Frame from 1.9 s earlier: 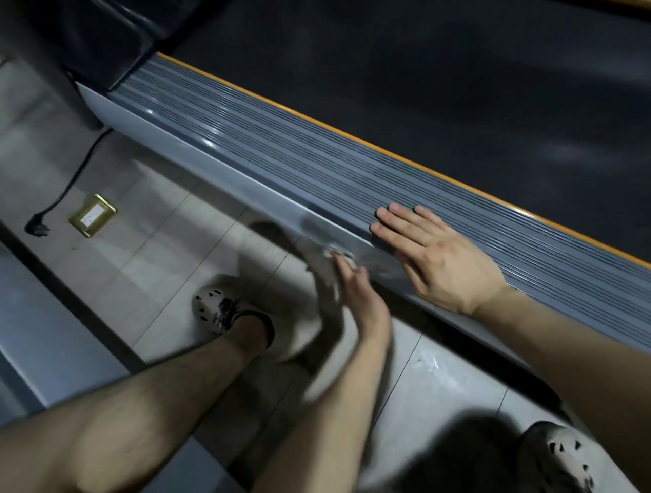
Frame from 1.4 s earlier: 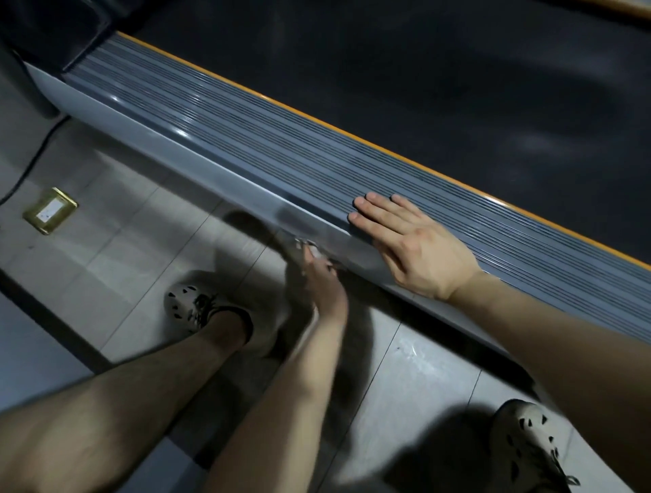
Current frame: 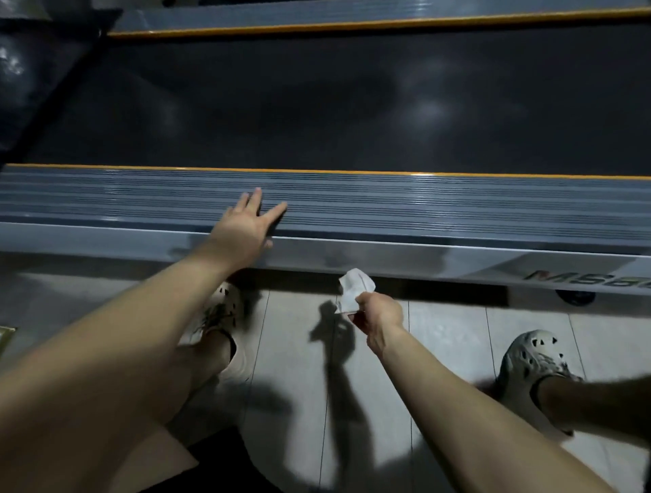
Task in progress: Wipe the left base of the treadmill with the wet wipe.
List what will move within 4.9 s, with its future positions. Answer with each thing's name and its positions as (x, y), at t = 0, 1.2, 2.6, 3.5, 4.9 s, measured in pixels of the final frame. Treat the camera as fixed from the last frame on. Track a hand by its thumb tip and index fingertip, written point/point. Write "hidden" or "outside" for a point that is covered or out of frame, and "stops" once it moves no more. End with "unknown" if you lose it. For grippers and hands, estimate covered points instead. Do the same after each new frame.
white wet wipe: (353, 289) (309, 261) (408, 260) (476, 256) (479, 281)
left hand: (267, 238)/(284, 199) (268, 231)/(281, 199) (270, 233)/(282, 198) (343, 229)/(391, 195) (339, 233)/(390, 197)
right hand: (356, 302)/(358, 296) (317, 270)/(320, 261) (406, 269)/(413, 258) (464, 264)/(476, 250) (446, 276)/(470, 275)

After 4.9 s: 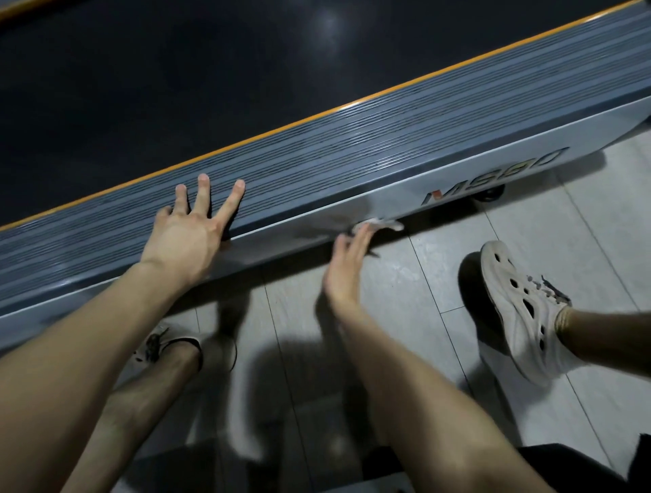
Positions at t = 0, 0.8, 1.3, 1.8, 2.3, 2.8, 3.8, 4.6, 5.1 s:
white wet wipe: (377, 225) (355, 208) (386, 181) (456, 177) (561, 137) outside (635, 142) (519, 183) (490, 187)
left hand: (208, 236)/(235, 177) (198, 232)/(236, 176) (255, 231)/(246, 183) (457, 132)/(468, 99) (480, 124)/(505, 95) (479, 126)/(497, 98) (518, 123)/(526, 92) (504, 120)/(533, 93) (427, 170)/(459, 120)
right hand: (343, 233)/(370, 220) (300, 237)/(337, 207) (327, 218)/(367, 187) (407, 201)/(441, 179) (506, 151)/(535, 142) (590, 118)/(623, 112) (624, 138)/(628, 136) (471, 198)/(512, 176) (439, 206)/(483, 181)

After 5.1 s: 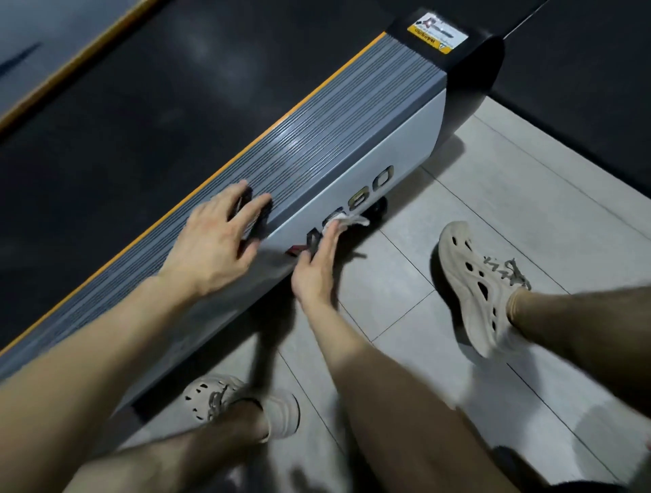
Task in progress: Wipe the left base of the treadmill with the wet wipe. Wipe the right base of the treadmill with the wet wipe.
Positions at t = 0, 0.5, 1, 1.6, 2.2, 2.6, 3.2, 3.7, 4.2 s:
white wet wipe: (346, 221) (338, 236) (306, 258) (276, 261) (424, 153) (567, 59) outside outside hidden
left hand: (258, 242)/(265, 191) (193, 275)/(216, 218) (199, 275)/(217, 218) (195, 267)/(221, 217) (255, 252)/(256, 233) (415, 146)/(413, 127) outside outside outside
right hand: (309, 254)/(337, 218) (314, 261)/(336, 232) (299, 265)/(308, 248) (287, 263)/(280, 247) (433, 153)/(424, 148) (568, 60)/(570, 51) outside outside unknown

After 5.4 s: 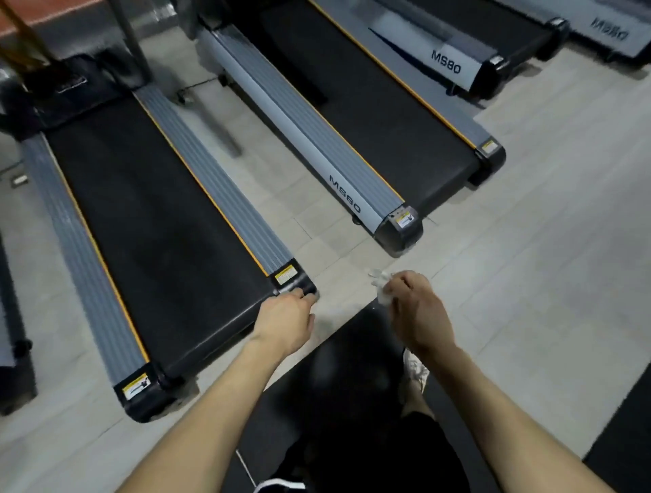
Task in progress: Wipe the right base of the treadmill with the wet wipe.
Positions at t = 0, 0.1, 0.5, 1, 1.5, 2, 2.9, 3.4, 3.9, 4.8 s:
white wet wipe: (380, 284) (370, 254) (309, 216) (275, 200) (275, 229) (277, 252) (294, 259) (293, 261) (294, 265) (281, 243)
left hand: (312, 311)/(313, 296) (309, 287)/(305, 281) (281, 289)/(270, 285) (275, 258)/(266, 259) (307, 253)/(304, 259) (303, 261)/(294, 268) (312, 270)/(287, 271) (314, 273)/(287, 271) (314, 273)/(288, 272) (292, 260)/(275, 257)
right hand: (392, 299)/(389, 295) (388, 271)/(380, 264) (329, 211)/(312, 208) (284, 192)/(272, 196) (278, 215)/(273, 224) (277, 244)/(278, 248) (296, 251)/(294, 254) (297, 251)/(294, 256) (294, 255)/(293, 263) (285, 245)/(278, 243)

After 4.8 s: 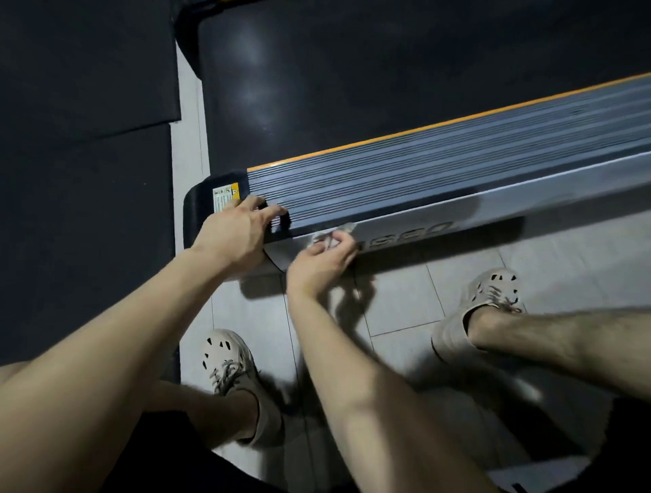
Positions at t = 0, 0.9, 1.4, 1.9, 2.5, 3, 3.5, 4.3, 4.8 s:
white wet wipe: (330, 239) (356, 232) (425, 228) (409, 226) (442, 216) (409, 238) (388, 253) (405, 224) (393, 227)
left hand: (259, 239)/(286, 204) (364, 188)/(362, 164) (375, 190)/(389, 167) stops
right hand: (322, 247)/(330, 230) (341, 250)/(346, 235) (385, 233)/(410, 221) (403, 230)/(433, 232) (432, 225)/(445, 216) (401, 245)/(413, 237) (382, 258)/(387, 250) (411, 244)/(417, 219) (399, 246)/(403, 220)

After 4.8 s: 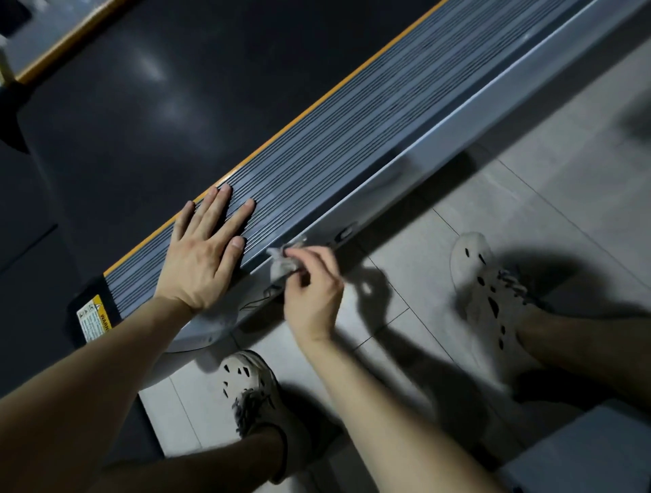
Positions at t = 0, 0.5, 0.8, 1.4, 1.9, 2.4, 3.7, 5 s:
white wet wipe: (284, 262) (305, 264) (420, 179) (413, 193) (452, 137) (478, 117) (387, 215) (577, 17)
left hand: (238, 234)/(247, 197) (276, 211)/(267, 184) (338, 172)/(342, 134) (334, 171)/(340, 133) (334, 171)/(339, 134) (334, 171)/(340, 135) (428, 84)/(440, 55) (433, 82)/(441, 57)
right hand: (301, 277)/(290, 251) (315, 281)/(306, 255) (419, 193)/(420, 176) (410, 201)/(414, 191) (445, 159)/(457, 137) (469, 138)/(483, 112) (391, 220)/(393, 205) (583, 25)/(581, 5)

